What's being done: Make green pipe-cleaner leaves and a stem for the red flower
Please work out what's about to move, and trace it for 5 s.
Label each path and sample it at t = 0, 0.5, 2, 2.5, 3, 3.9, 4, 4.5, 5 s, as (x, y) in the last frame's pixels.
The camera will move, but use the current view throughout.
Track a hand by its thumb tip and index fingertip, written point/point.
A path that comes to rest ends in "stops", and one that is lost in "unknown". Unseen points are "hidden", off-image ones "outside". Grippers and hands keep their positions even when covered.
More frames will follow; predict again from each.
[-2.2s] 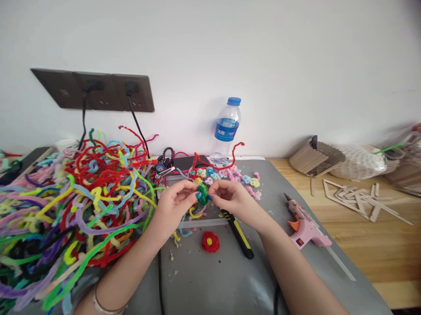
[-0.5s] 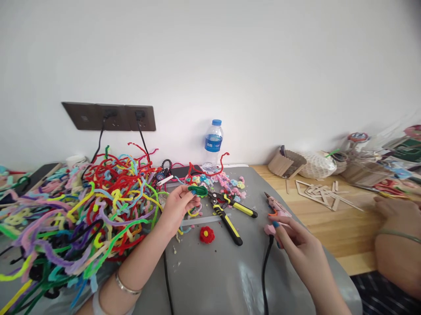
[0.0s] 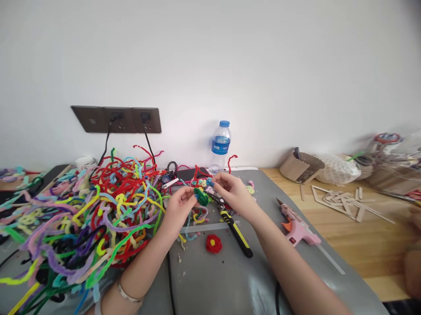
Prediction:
right hand: (211, 185)/(214, 188) (205, 196)/(210, 199) (207, 200)/(209, 200) (207, 200)/(209, 200) (206, 200)/(209, 200) (206, 194)/(203, 196) stops

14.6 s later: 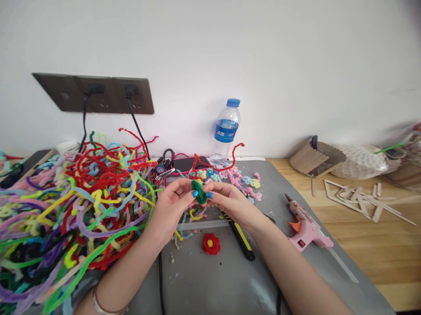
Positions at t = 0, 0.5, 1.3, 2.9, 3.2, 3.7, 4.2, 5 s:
green pipe-cleaner leaves: (199, 192) (202, 195) (204, 198) (199, 193) (198, 192) (200, 191) (206, 196) (211, 199)
pink hot glue gun: (307, 227) (307, 227) (307, 227) (307, 227) (312, 230) (335, 227) (375, 283) (267, 250)
left hand: (202, 190)/(197, 186) (206, 195)/(199, 188) (207, 197)/(201, 191) (202, 196)/(193, 191) (201, 197)/(191, 190) (200, 196)/(192, 191) (203, 203)/(196, 195) (207, 208)/(203, 200)
right hand: (206, 194)/(202, 195) (207, 198)/(205, 201) (209, 203)/(204, 203) (296, 246)/(287, 240) (302, 243)/(297, 243) (324, 267)/(317, 250) outside/(325, 301) (274, 271)/(241, 273)

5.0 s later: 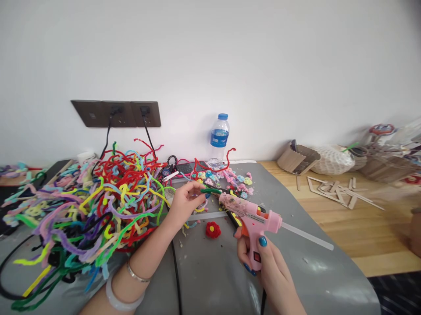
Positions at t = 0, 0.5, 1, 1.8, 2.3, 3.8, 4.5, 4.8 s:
pink hot glue gun: (253, 220) (253, 220) (254, 219) (253, 218) (255, 219) (300, 209) (288, 211) (288, 210)
right hand: (258, 231)/(237, 242) (257, 232)/(237, 243) (258, 231)/(238, 242) (256, 231)/(238, 243) (258, 231)/(242, 246) (307, 210)/(278, 210) (283, 224)/(278, 216) (283, 252)/(281, 271)

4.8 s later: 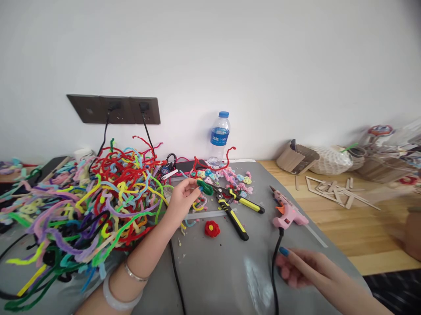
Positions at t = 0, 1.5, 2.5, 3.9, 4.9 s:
right hand: (282, 251)/(279, 269) (208, 189)/(212, 193) (208, 190)/(212, 194) (209, 189)/(212, 192) (208, 193)/(214, 194)

